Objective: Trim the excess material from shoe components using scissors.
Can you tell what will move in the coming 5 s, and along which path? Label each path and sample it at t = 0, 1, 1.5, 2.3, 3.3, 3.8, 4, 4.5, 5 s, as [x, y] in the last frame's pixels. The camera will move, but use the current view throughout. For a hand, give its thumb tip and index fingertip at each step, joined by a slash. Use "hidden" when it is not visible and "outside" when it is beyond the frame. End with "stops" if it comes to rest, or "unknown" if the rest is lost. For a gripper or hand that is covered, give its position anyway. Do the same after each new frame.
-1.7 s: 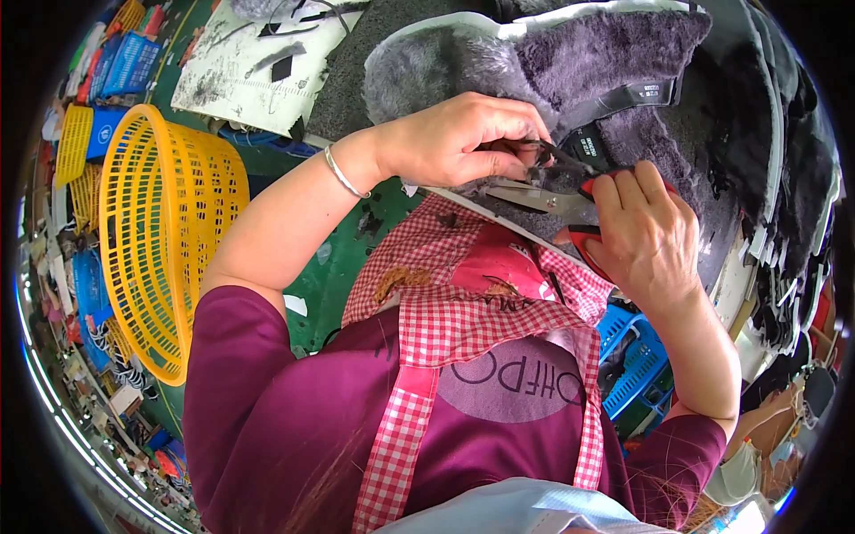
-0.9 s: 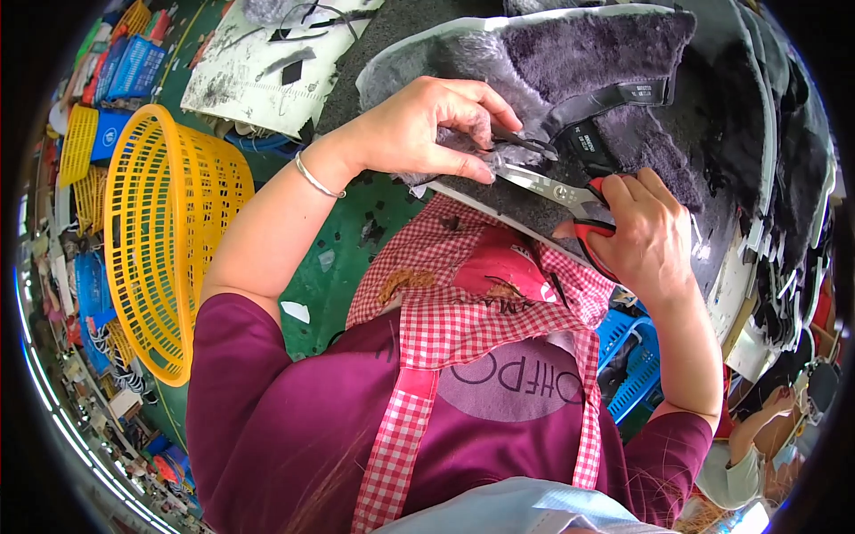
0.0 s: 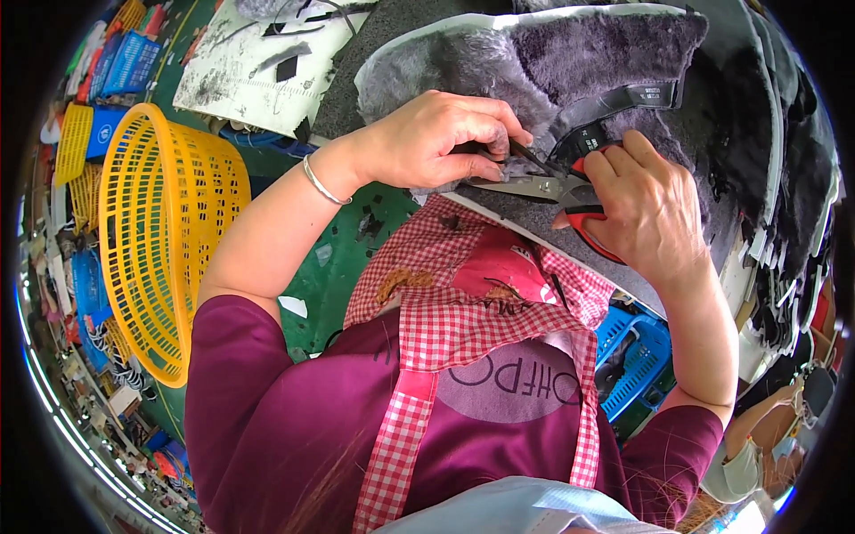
red-and-black-handled scissors: [561, 191] [528, 206] [528, 268] [717, 207] [650, 220] [624, 284] [640, 284] [649, 252] [648, 257]
gray and purple fur shoe lining: [541, 69] [544, 72] [537, 72] outside outside stops
gray and purple fur shoe lining: [644, 127] [644, 127] [644, 127] [644, 127] [644, 127] [601, 87] [613, 107] [601, 86] [598, 88]
left hand: [488, 171]/[482, 154] [489, 145]/[483, 135] [411, 94]/[432, 86] unknown
right hand: [574, 220]/[599, 179] [519, 248]/[568, 209] [536, 291]/[555, 261] [691, 208]/[716, 214] [625, 245]/[648, 243] [615, 316]/[648, 297] [634, 317]/[665, 294] [653, 294]/[684, 256] [645, 294]/[680, 260]

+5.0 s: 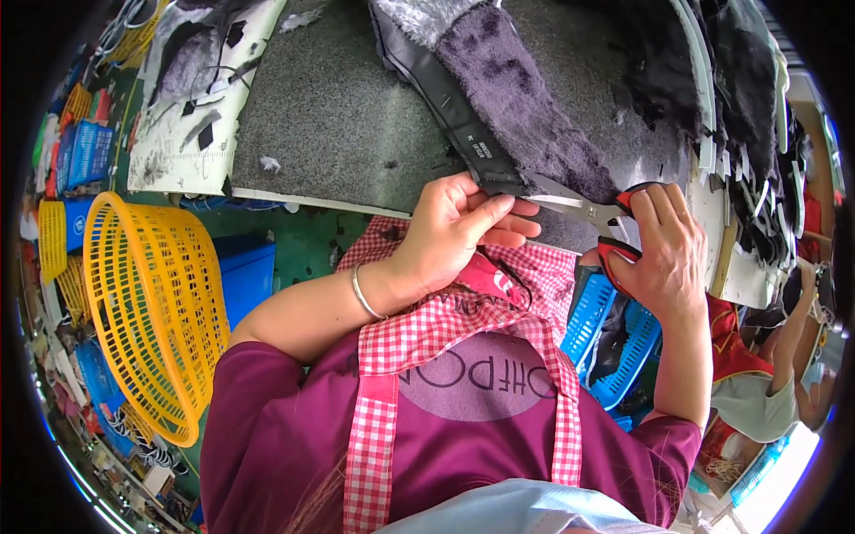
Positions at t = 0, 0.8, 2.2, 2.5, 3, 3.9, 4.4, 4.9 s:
red-and-black-handled scissors: [596, 214] [593, 221] [602, 247] [611, 255] [616, 242] [578, 220] [597, 214] [578, 196]
gray and purple fur shoe lining: [476, 60] [489, 69] [488, 80] [483, 87] [479, 99] [481, 87] [474, 68] [456, 60]
left hand: [507, 197]/[521, 193] [517, 210]/[533, 211] [571, 212]/[568, 202] [574, 217]/[569, 207] [591, 222]/[584, 221] [576, 183]/[575, 171] [520, 184]/[520, 169] [535, 172]/[526, 165]
right hand: [605, 253]/[630, 206] [595, 256]/[625, 213] [597, 280]/[628, 245] [604, 303]/[635, 268] [617, 284]/[646, 244] [593, 250]/[620, 227] [612, 250]/[643, 223] [585, 238]/[626, 201]

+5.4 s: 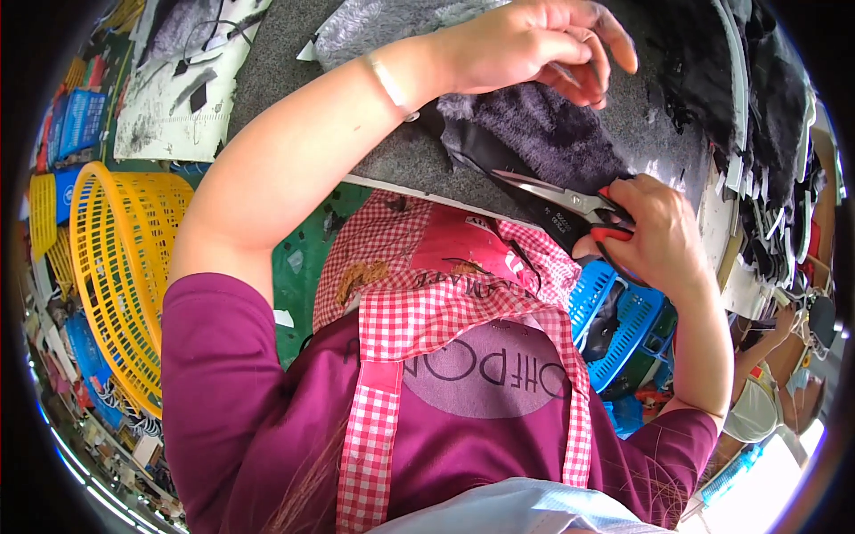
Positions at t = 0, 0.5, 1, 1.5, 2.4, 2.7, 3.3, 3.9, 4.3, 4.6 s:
red-and-black-handled scissors: [581, 203] [575, 194] [596, 173] [573, 186] [573, 192] [566, 191] [570, 203] stops
gray and purple fur shoe lining: [501, 109] [514, 82] [519, 66] [511, 67] [509, 69] [512, 69] [521, 73] [528, 77] stops
left hand: [593, 59]/[616, 69] [431, 127]/[472, 128] [457, 121]/[492, 109] [475, 120]/[493, 95] [471, 123]/[497, 99] [478, 129]/[499, 105] [481, 147]/[514, 115] [485, 153]/[519, 121] stops
right hand: [599, 236]/[614, 200] [575, 231]/[604, 197] [562, 214]/[610, 199] [577, 227]/[609, 192] [559, 232]/[608, 210] [565, 227]/[599, 205] [561, 242]/[597, 218] [549, 251]/[593, 223] [574, 243]/[607, 210] [570, 247]/[601, 212]

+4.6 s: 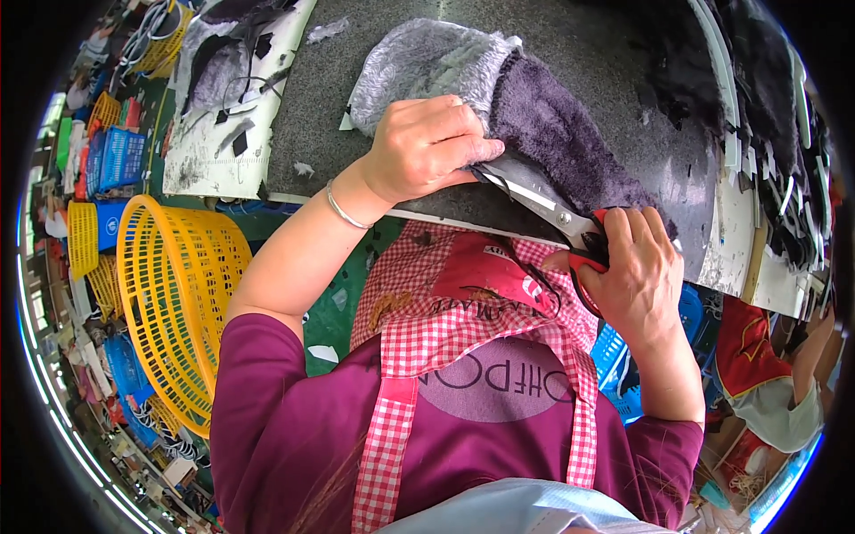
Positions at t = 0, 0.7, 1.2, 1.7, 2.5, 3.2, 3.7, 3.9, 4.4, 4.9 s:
red-and-black-handled scissors: [570, 222] [553, 221] [555, 222] [553, 213] [550, 217] [549, 220] [548, 225] [544, 223] [550, 224] [540, 220]
gray and purple fur shoe lining: [512, 104] [512, 115] [510, 118] [517, 116] [519, 122] [523, 128] [537, 143] [535, 146] stops
left hand: [484, 181]/[499, 149] [442, 176]/[411, 129] [431, 182]/[428, 147] [434, 170]/[427, 145] [438, 170]/[433, 149] [443, 177]/[436, 153] [455, 195]/[451, 170] [455, 199]/[448, 171] [456, 212]/[452, 177] [452, 210]/[453, 179]
right hand: [579, 263]/[601, 223] [562, 260]/[585, 223] [557, 259]/[589, 221] [563, 247]/[589, 211] [540, 256]/[585, 221] [540, 258]/[586, 221] [540, 265]/[586, 230] [540, 262]/[580, 228] [563, 257]/[584, 218] [543, 260]/[575, 216]

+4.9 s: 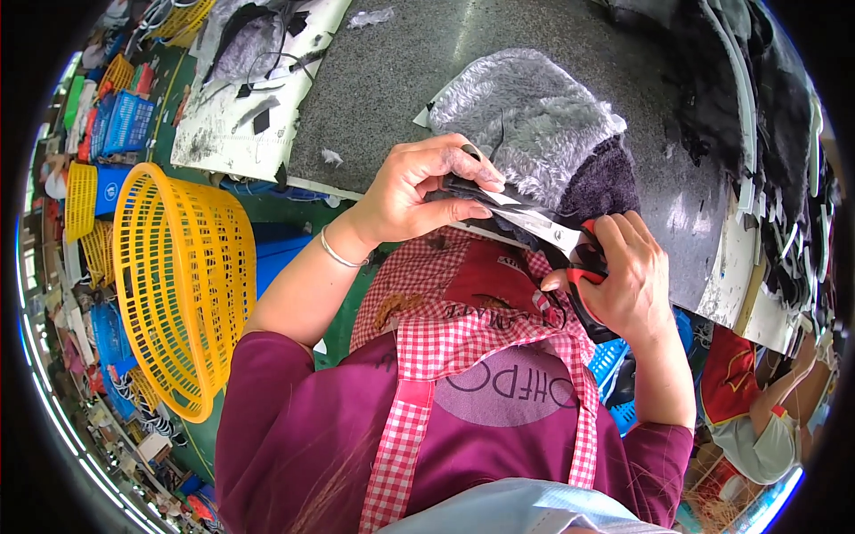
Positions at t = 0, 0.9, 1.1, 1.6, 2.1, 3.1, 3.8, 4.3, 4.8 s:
red-and-black-handled scissors: [561, 238] [574, 240] [565, 234] [564, 229] [566, 233] [520, 150] [476, 158] [452, 196] [487, 144]
gray and purple fur shoe lining: [570, 174] [571, 171] [571, 170] [571, 173] [568, 170] [594, 126] [584, 146] [587, 162] [602, 147]
left hand: [481, 218]/[488, 187] [472, 208]/[492, 178] [474, 202]/[497, 176] [475, 201]/[494, 182] [474, 200]/[503, 185] [485, 181]/[490, 122] [463, 182]/[440, 150] [448, 204]/[456, 197] [470, 195]/[462, 187]
right hand: [558, 276]/[595, 237] [571, 283]/[602, 241] [554, 282]/[600, 236] [569, 266]/[598, 229] [559, 276]/[596, 231] [513, 192]/[536, 173] [482, 192]/[487, 156] [468, 222]/[486, 176] [500, 187]/[516, 160]

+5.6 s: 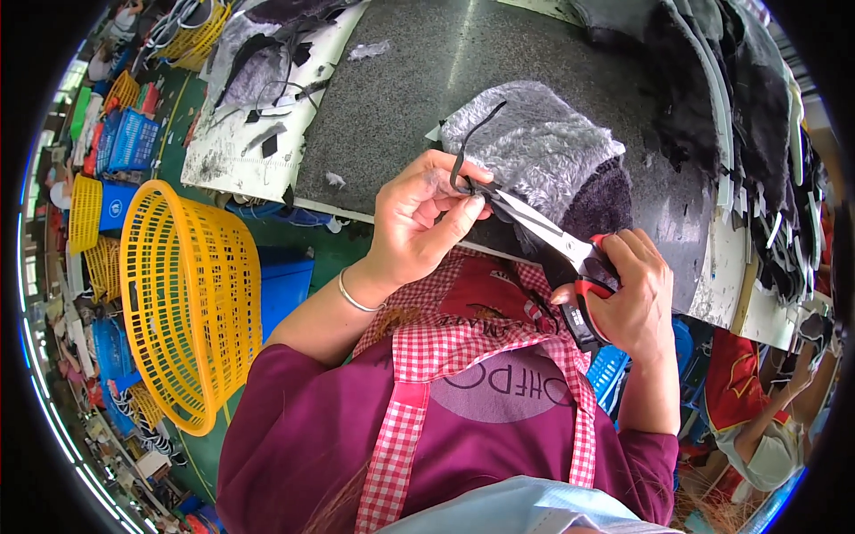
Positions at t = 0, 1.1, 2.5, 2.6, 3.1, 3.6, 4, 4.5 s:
red-and-black-handled scissors: [572, 248] [557, 250] [555, 244] [551, 240] [547, 240] [539, 228] [540, 216] [537, 218]
gray and purple fur shoe lining: [568, 184] [569, 195] [453, 100] stops
left hand: [470, 202]/[480, 180] [470, 212]/[473, 199] [453, 217]/[452, 195] [456, 212]/[456, 198] [459, 202]/[460, 188] [459, 200]/[462, 185] [459, 194]/[461, 180] [463, 191]/[461, 181]
right hand: [583, 283]/[601, 249] [549, 283]/[593, 249] [570, 272]/[583, 237] [567, 270]/[580, 236] [561, 269]/[578, 236] [546, 259]/[571, 228] [551, 242]/[570, 206] [559, 242]/[571, 208]

